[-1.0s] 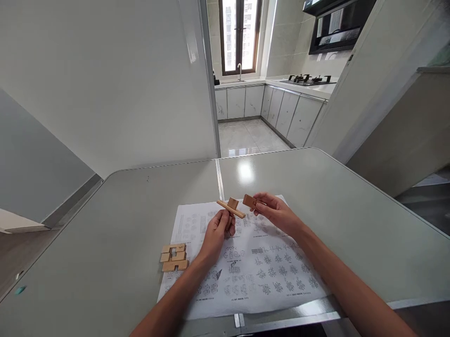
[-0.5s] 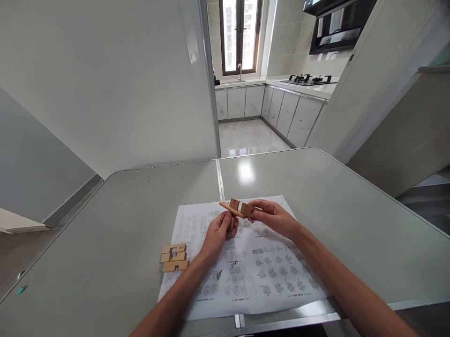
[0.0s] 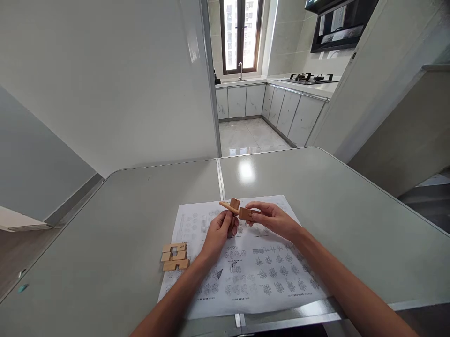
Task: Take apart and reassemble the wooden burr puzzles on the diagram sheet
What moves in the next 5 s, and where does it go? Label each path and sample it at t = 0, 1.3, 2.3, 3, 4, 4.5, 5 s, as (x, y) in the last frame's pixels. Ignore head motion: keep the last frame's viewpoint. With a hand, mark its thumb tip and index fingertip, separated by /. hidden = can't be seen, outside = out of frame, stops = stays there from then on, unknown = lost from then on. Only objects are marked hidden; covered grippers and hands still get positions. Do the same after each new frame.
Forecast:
dark wooden burr puzzle: (233, 208) (237, 211) (239, 208) (242, 206) (265, 186) (276, 187) (278, 186)
left hand: (233, 211)/(236, 223) (236, 214)/(239, 225) (239, 215)/(240, 224) (241, 218)/(243, 222) (233, 211)/(238, 216) stops
right hand: (252, 216)/(244, 211) (248, 215)/(242, 215) (248, 212)/(241, 215) (249, 207)/(242, 210) (264, 193)/(263, 197) (273, 189)/(275, 189) (273, 187)/(273, 191)

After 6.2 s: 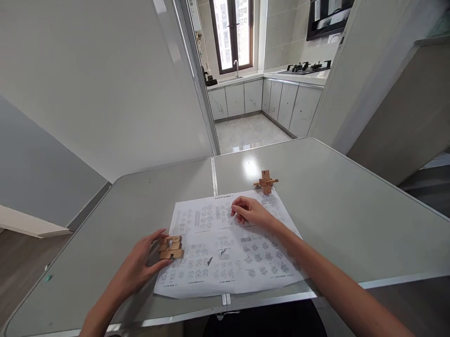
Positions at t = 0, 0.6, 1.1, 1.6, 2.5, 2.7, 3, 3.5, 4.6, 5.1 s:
light wooden burr puzzle: (171, 247) (211, 222) (224, 210) (222, 215) (219, 209) (219, 207) (220, 210) (221, 215) (218, 210) (221, 210)
left hand: (169, 257)/(166, 233) (215, 230)/(206, 210) (231, 217)/(224, 205) (222, 224)/(221, 213) (217, 215)/(215, 211) (219, 216)/(214, 203) (222, 222)/(220, 200) (229, 226)/(225, 206) (205, 203)/(217, 202) (221, 214)/(226, 203)
right hand: (231, 208)/(234, 211) (232, 204)/(234, 208) (235, 206)/(235, 205) (235, 217)/(230, 208) (231, 208)/(233, 205) (232, 204)/(231, 205) (228, 209)/(229, 212) (227, 214)/(229, 217) (231, 205)/(232, 206) (229, 206)/(228, 207)

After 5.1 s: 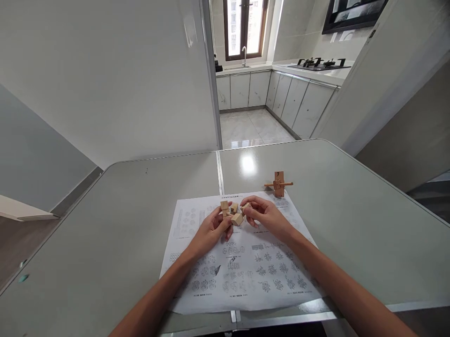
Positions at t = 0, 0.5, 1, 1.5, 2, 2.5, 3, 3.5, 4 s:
light wooden burr puzzle: (234, 213) (231, 215) (231, 217) (232, 218) (233, 218) (215, 204) (218, 206) (224, 209) (230, 214)
left hand: (233, 217)/(235, 203) (240, 227)/(239, 206) (243, 233)/(236, 208) (233, 217)/(239, 208) (245, 239)/(235, 208) (227, 211)/(215, 199) (231, 214)/(219, 201) (236, 221)/(223, 201) (235, 228)/(229, 204)
right hand: (243, 208)/(239, 208) (239, 216)/(237, 215) (238, 214)/(245, 219) (238, 213)/(247, 220) (239, 210)/(249, 221) (239, 213)/(240, 202) (238, 219)/(234, 215) (241, 213)/(239, 210) (242, 216)/(236, 211)

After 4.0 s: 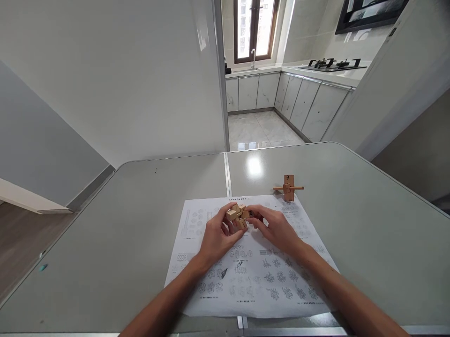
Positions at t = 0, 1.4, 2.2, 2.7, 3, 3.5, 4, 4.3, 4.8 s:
left hand: (243, 230)/(237, 205) (247, 233)/(239, 206) (236, 214)/(241, 208) (233, 211)/(238, 207) (234, 212)/(239, 207) (233, 212)/(239, 207) (236, 213)/(241, 209) (235, 213)/(243, 210) (253, 235)/(243, 209)
right hand: (251, 218)/(244, 213) (250, 219)/(245, 215) (246, 223)/(239, 220) (247, 223)/(239, 221) (247, 223)/(240, 221) (246, 224)/(240, 221) (245, 225)/(240, 224) (244, 227)/(239, 223) (249, 221)/(244, 216)

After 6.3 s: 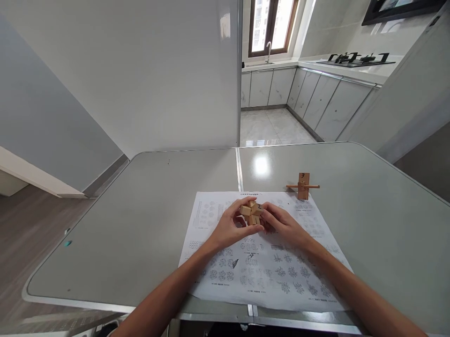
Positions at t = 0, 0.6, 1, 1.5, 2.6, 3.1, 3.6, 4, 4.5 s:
light wooden burr puzzle: (252, 213) (259, 206) (286, 188) (281, 188) stops
left hand: (263, 229)/(258, 201) (262, 227)/(256, 195) (259, 220)/(258, 205) (260, 220)/(261, 213) (259, 217)/(258, 216) (257, 215)/(255, 215) stops
right hand: (262, 210)/(262, 221) (268, 202)/(268, 218) (284, 190)/(283, 195) (275, 194)/(275, 198) (270, 198)/(272, 205) stops

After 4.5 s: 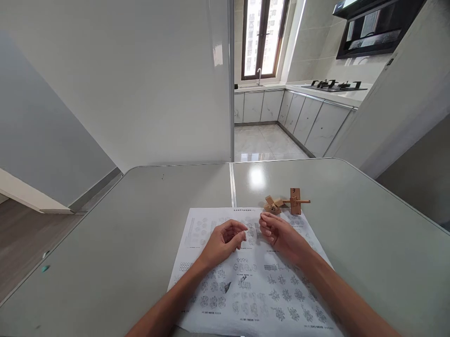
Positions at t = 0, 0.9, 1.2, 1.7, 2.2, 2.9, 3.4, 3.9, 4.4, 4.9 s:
dark wooden burr puzzle: (295, 201) (295, 201) (296, 199) (304, 196) (254, 219) (243, 229) (243, 229) (244, 231) (244, 235) (245, 238)
left hand: (248, 233)/(247, 233) (248, 232)/(247, 232) (248, 233)/(248, 233) (248, 233)/(247, 234) (250, 239)/(243, 220) (257, 250)/(241, 211) (257, 248)/(242, 214) (257, 249)/(242, 216) (254, 253)/(243, 215) (257, 256)/(245, 220)
right hand: (262, 216)/(266, 222) (296, 199)/(295, 211) (297, 199)/(295, 205) (295, 198)/(290, 207) (258, 227)/(257, 233) (253, 231)/(248, 230) (254, 230)/(249, 230) (253, 231)/(250, 239) (255, 227)/(258, 240) (252, 229)/(259, 243)

